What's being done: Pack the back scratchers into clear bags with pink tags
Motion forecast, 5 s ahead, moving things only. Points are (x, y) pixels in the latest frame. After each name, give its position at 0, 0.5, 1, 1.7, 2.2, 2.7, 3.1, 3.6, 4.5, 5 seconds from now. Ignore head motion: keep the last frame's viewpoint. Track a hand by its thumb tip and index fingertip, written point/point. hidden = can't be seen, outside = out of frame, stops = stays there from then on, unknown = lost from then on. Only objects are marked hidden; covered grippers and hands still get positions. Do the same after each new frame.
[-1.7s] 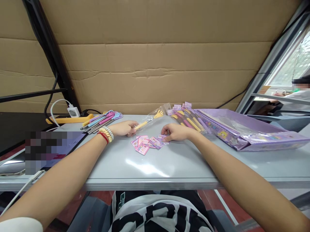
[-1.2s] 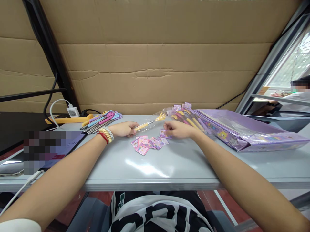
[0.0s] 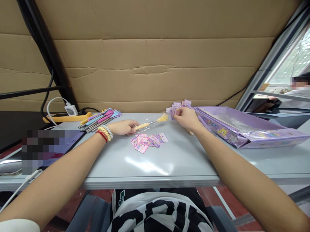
yellow back scratcher in clear bag: (152, 122) (152, 122) (152, 123) (153, 124) (149, 122) (149, 123) (149, 123) (149, 124) (151, 122) (148, 103)
pink paper tag: (174, 113) (171, 113) (174, 113) (173, 113) (180, 114) (177, 115) (174, 116) (171, 119) (172, 114) (153, 78)
left hand: (136, 134)/(139, 132) (137, 134)/(139, 132) (136, 134)/(139, 133) (136, 134)/(140, 134) (134, 131)/(135, 132) (134, 133)/(135, 132) (134, 132)/(135, 132) (134, 133)/(135, 132) (136, 132)/(135, 132) (147, 126)/(145, 123)
right hand: (176, 117)/(178, 117) (173, 115)/(176, 116) (176, 117)/(179, 118) (174, 117)/(176, 117) (179, 115)/(179, 106) unknown

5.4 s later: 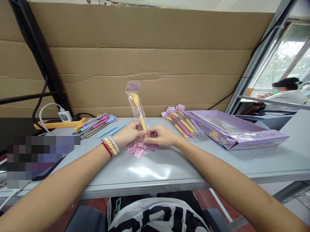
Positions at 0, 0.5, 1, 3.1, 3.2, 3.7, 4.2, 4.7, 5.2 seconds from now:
yellow back scratcher in clear bag: (139, 111) (141, 113) (184, 113) (188, 121) (188, 121) (188, 121) (188, 121) hidden hidden
pink paper tag: (134, 86) (124, 94) (177, 105) (178, 109) (178, 109) (178, 109) (178, 109) hidden hidden
clear plastic bag: hidden hidden hidden hidden hidden hidden hidden (182, 112) (159, 126)
left hand: (152, 135)/(148, 131) (151, 128)/(153, 126) (130, 126)/(130, 121) (133, 133)/(133, 131) (133, 133)/(133, 131) (142, 136)/(142, 137) (136, 132)/(137, 132) (117, 126)/(119, 125) (118, 128)/(118, 128)
right hand: (145, 141)/(152, 141) (156, 133)/(163, 133) (192, 121)/(196, 123) (219, 118)/(220, 117) (223, 120)/(225, 119) (218, 125)/(221, 126) unknown

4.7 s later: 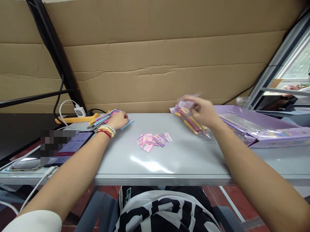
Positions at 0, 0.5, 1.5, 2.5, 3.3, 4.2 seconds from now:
clear plastic bag: (194, 106) (169, 121) (173, 122) stops
blue claw back scratcher with metal shaft: hidden hidden hidden (128, 109) (175, 113) (174, 117)
left hand: (127, 120)/(128, 120) (127, 123)/(127, 123) (114, 121)/(109, 119) (124, 114)/(122, 114) (138, 119)/(136, 118) (129, 124)/(128, 122)
right hand: (194, 109)/(185, 98) (179, 129)/(176, 125) (175, 130)/(174, 129) (173, 126)/(172, 125) (174, 108)/(167, 113) (172, 113)/(168, 118)

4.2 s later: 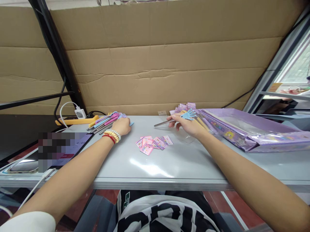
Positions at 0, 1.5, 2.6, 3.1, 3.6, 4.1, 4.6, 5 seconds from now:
blue claw back scratcher with metal shaft: (174, 120) (170, 118) (176, 113) (174, 118) (166, 117) (174, 123) (173, 124) (173, 126)
light blue handle sleeve: (131, 124) (142, 125) (142, 122) (149, 126) (145, 122) (155, 130) stops
left hand: (129, 127)/(128, 125) (140, 127)/(142, 126) (145, 123)/(145, 126) (150, 126)/(147, 132) (148, 124)/(147, 125) (152, 135)/(161, 129) (159, 130)/(160, 131) (158, 132)/(160, 131)
right hand: (172, 116)/(168, 120) (175, 111)/(171, 116) (182, 109)/(175, 112) (177, 112)/(170, 117) (176, 113)/(178, 116) (181, 113)/(183, 120) (177, 117)/(177, 121) (172, 117)/(178, 127)

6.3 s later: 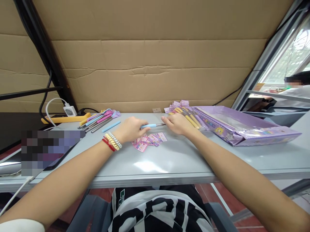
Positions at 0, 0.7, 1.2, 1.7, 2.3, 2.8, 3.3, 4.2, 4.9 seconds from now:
clear plastic bag: (162, 118) (162, 118) (171, 124) (168, 116) (129, 99) (116, 100) (111, 101) (108, 100) (114, 106)
blue claw back scratcher with metal shaft: (162, 125) (167, 116) (182, 116) (175, 117) (164, 118) (168, 117) (168, 120) (149, 114) (136, 116)
light blue handle sleeve: (148, 126) (154, 124) (172, 127) (187, 130) (180, 135) hidden hidden (160, 120) (152, 123)
left hand: (149, 128)/(148, 127) (151, 127)/(151, 131) (140, 124)/(140, 126) (141, 127)/(140, 127) (154, 125)/(151, 127) (145, 115)/(141, 119) (141, 109)/(138, 114) (141, 109)/(140, 112) (151, 126)/(149, 127)
right hand: (162, 118)/(168, 128) (162, 116)/(159, 120) (174, 121)/(181, 123) (172, 126)/(174, 124) (156, 125)/(158, 127) (161, 121)/(168, 125) (163, 120)/(172, 127) (159, 120)/(158, 119) (159, 133)/(150, 124)

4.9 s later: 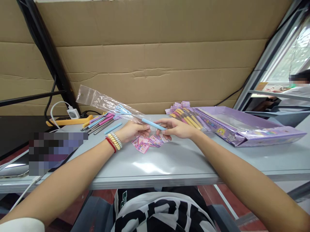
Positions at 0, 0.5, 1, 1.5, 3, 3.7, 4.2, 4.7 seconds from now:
clear plastic bag: (115, 108) (131, 112) (135, 116) (138, 113) (144, 104) (143, 110) (148, 125) (148, 125)
blue claw back scratcher with metal shaft: (137, 118) (137, 117) (137, 116) (140, 115) (146, 109) (143, 111) (148, 125) (149, 125)
light blue handle sleeve: (153, 124) (148, 127) (148, 129) (150, 127) (150, 123) (140, 119) (141, 129) (141, 129)
left hand: (152, 127)/(150, 129) (159, 139)/(156, 140) (156, 144)/(154, 145) (156, 133)/(153, 135) (157, 134)/(155, 123) (143, 129)/(143, 123) (140, 134)/(143, 130) (139, 136)/(143, 131)
right hand: (160, 134)/(151, 125) (155, 138)/(151, 132) (154, 142)/(156, 139) (155, 138)/(162, 139) (154, 133)/(158, 135) (177, 119)/(176, 120) (179, 121)/(179, 123) (171, 129)/(172, 128)

